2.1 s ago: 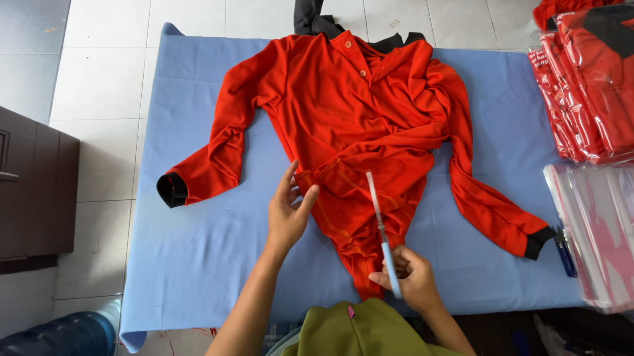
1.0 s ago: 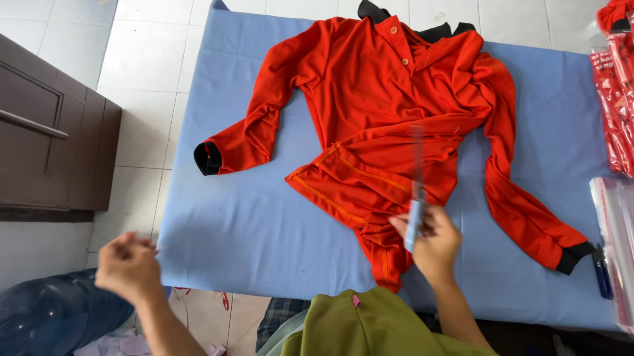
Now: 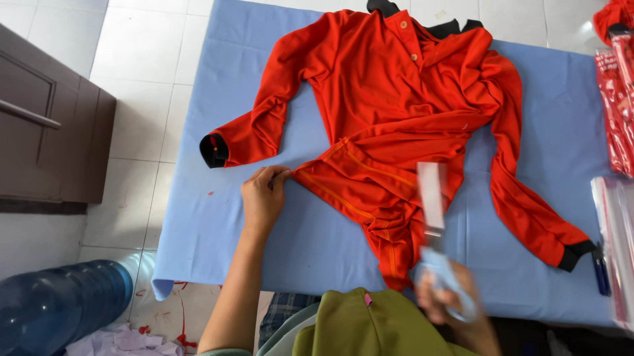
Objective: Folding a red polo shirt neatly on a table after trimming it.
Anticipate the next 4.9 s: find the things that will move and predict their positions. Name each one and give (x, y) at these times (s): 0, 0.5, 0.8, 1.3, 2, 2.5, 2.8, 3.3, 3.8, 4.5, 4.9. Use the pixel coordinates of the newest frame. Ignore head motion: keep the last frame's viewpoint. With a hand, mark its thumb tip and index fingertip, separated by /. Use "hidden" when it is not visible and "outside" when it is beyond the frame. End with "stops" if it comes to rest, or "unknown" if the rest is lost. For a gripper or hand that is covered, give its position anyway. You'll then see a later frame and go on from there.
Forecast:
scissors with light blue handles: (435, 242) (330, 228) (330, 220) (364, 216) (392, 210) (338, 223) (328, 225) (331, 221) (390, 217) (421, 220) (506, 224)
left hand: (287, 176)/(289, 178) (279, 174)/(282, 179) (280, 177)/(284, 182) (289, 175)/(287, 170) (239, 187)/(239, 176) (291, 180)/(291, 182) (291, 180)/(291, 180) (292, 181)/(291, 183) (235, 177)/(248, 182) (264, 183)/(272, 173) (110, 214)/(88, 215)
right hand: (444, 301)/(430, 292) (350, 248)/(341, 263) (349, 243)/(342, 258) (384, 258)/(369, 262) (405, 252)/(392, 252) (351, 252)/(353, 264) (346, 252)/(345, 264) (360, 241)/(348, 259) (435, 255)/(404, 265) (451, 265)/(425, 264) (480, 263)/(481, 261)

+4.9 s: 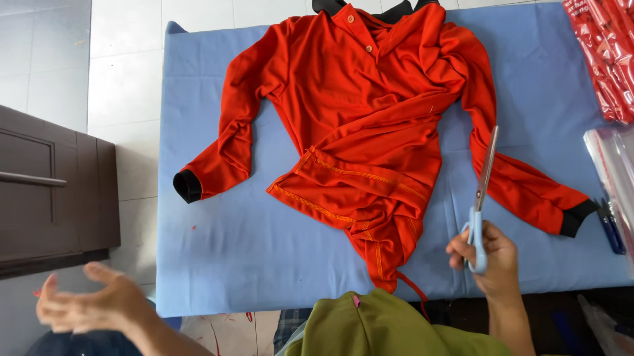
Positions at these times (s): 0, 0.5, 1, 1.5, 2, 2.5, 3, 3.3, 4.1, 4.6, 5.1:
red long-sleeved polo shirt: (362, 124) (359, 128) (364, 137) (480, 117) (384, 119) (394, 116) (387, 125) stops
scissors with light blue handles: (479, 203) (441, 193) (415, 198) (403, 135) (386, 44) (493, 160) (422, 197) (425, 210) (436, 304) (430, 303) (430, 301)
left hand: (90, 272)/(66, 279) (310, 169)/(303, 159) (269, 266)/(253, 267) (368, 296)/(350, 309) (337, 227)/(343, 220) (398, 204)/(391, 207) (342, 233)/(339, 230) (390, 239)/(387, 238) (379, 252)/(381, 251) stops
right hand: (460, 249)/(462, 245) (411, 234)/(439, 233) (423, 240)/(430, 231) outside (389, 110)/(411, 100) (453, 201)/(471, 196) (408, 241)/(423, 232) (410, 256)/(421, 252) (470, 351)/(464, 353) (465, 348)/(462, 352) (464, 346)/(460, 351)

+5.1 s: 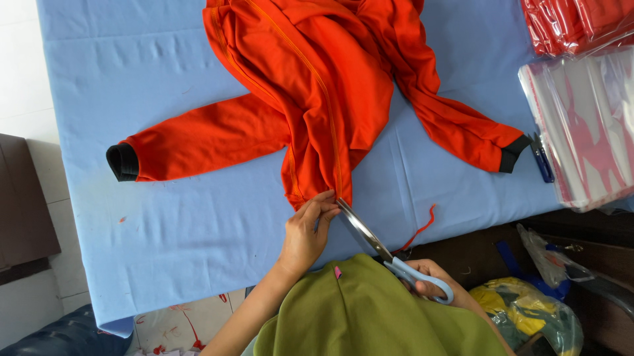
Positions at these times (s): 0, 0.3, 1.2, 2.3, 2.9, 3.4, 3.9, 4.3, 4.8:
red long-sleeved polo shirt: (320, 79) (321, 80) (321, 82) (317, 89) (317, 83) (306, 100) (296, 121) (294, 123) (291, 128)
scissors with light blue handles: (384, 254) (388, 260) (384, 257) (388, 180) (412, 224) (342, 218) (336, 224) (313, 243) (377, 214)
left hand: (335, 215)/(335, 215) (334, 214)/(333, 215) (337, 216)/(335, 216) (323, 206)/(324, 193) outside (196, 154)/(179, 143) (301, 253)/(302, 250) (312, 272)/(308, 250) (323, 291)/(315, 264)
right hand: (417, 291)/(416, 296) (422, 297)/(414, 300) (410, 298)/(410, 294) (350, 231)/(368, 224) (396, 264)/(410, 257) (338, 266)/(356, 254) (332, 278)/(343, 261) (307, 275)/(317, 264) (356, 269)/(373, 259)

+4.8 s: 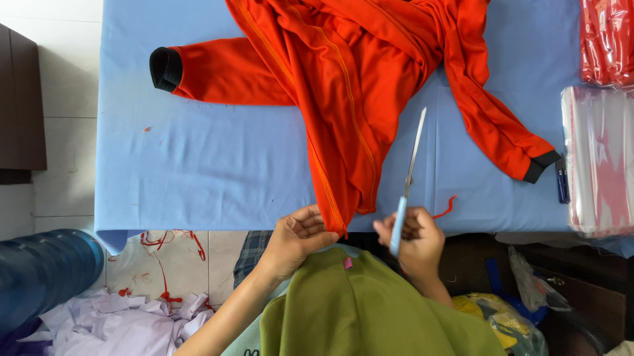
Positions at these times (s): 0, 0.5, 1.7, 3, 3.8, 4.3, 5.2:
scissors with light blue handles: (407, 185) (394, 267) (389, 261) (387, 254) (382, 251) (373, 244) (368, 237)
left hand: (342, 243)/(338, 217) (347, 241)/(351, 222) (353, 242)/(358, 224) (349, 234)/(355, 224) (345, 225)/(351, 214) (347, 226)/(355, 220) (340, 213)/(348, 212)
right hand: (373, 234)/(392, 228) (406, 300)/(416, 299) (405, 292)/(409, 298) (392, 287)/(410, 289) (396, 282)/(404, 288) (391, 276)/(399, 283) (388, 271)/(395, 278)

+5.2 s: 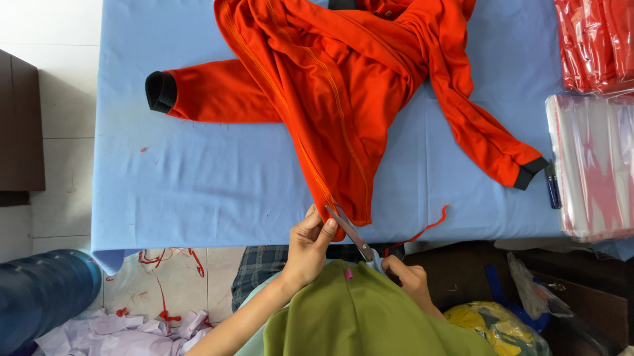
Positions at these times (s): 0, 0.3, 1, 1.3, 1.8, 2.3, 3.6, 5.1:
scissors with light blue handles: (364, 247) (360, 243) (358, 239) (356, 236) (355, 230) (349, 225) (347, 218) (339, 206)
left hand: (334, 225)/(342, 223) (334, 227)/(343, 223) (326, 213)/(333, 209) (328, 214)/(337, 198) (325, 214)/(335, 201) (319, 200)/(329, 182) (312, 188)/(322, 186) (307, 181)/(316, 163)
right hand: (385, 281)/(392, 287) (380, 275)/(388, 282) (377, 275)/(385, 281) (373, 270)/(384, 278) (375, 267)/(382, 274) (359, 263)/(379, 268) (342, 256)/(369, 262) (334, 248)/(363, 245)

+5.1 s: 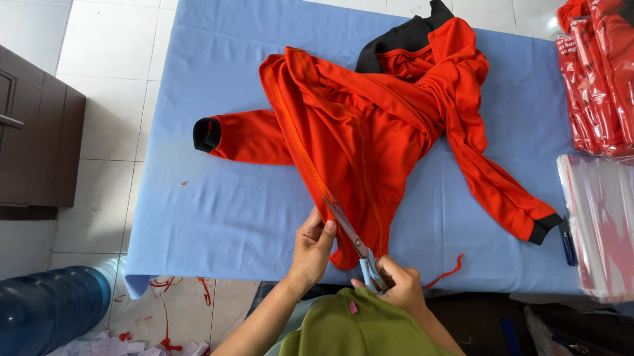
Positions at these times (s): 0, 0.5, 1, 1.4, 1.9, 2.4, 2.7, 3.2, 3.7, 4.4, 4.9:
scissors with light blue handles: (360, 247) (358, 242) (355, 241) (355, 237) (356, 235) (357, 230) (358, 227) stops
left hand: (333, 224)/(342, 207) (333, 224)/(342, 209) (328, 214)/(336, 198) (330, 217)/(340, 209) (325, 203)/(336, 196) (330, 208)/(340, 202) (331, 206)/(338, 187) (328, 202)/(335, 184) stops
right hand: (353, 289)/(381, 288) (356, 282)/(380, 286) (351, 284)/(377, 285) (352, 280)/(376, 279) (350, 277)/(377, 279) (351, 270)/(379, 271) (358, 263)/(378, 269) (349, 269)/(378, 268) (350, 267)/(378, 266) (357, 259)/(379, 265) (348, 268)/(377, 264)

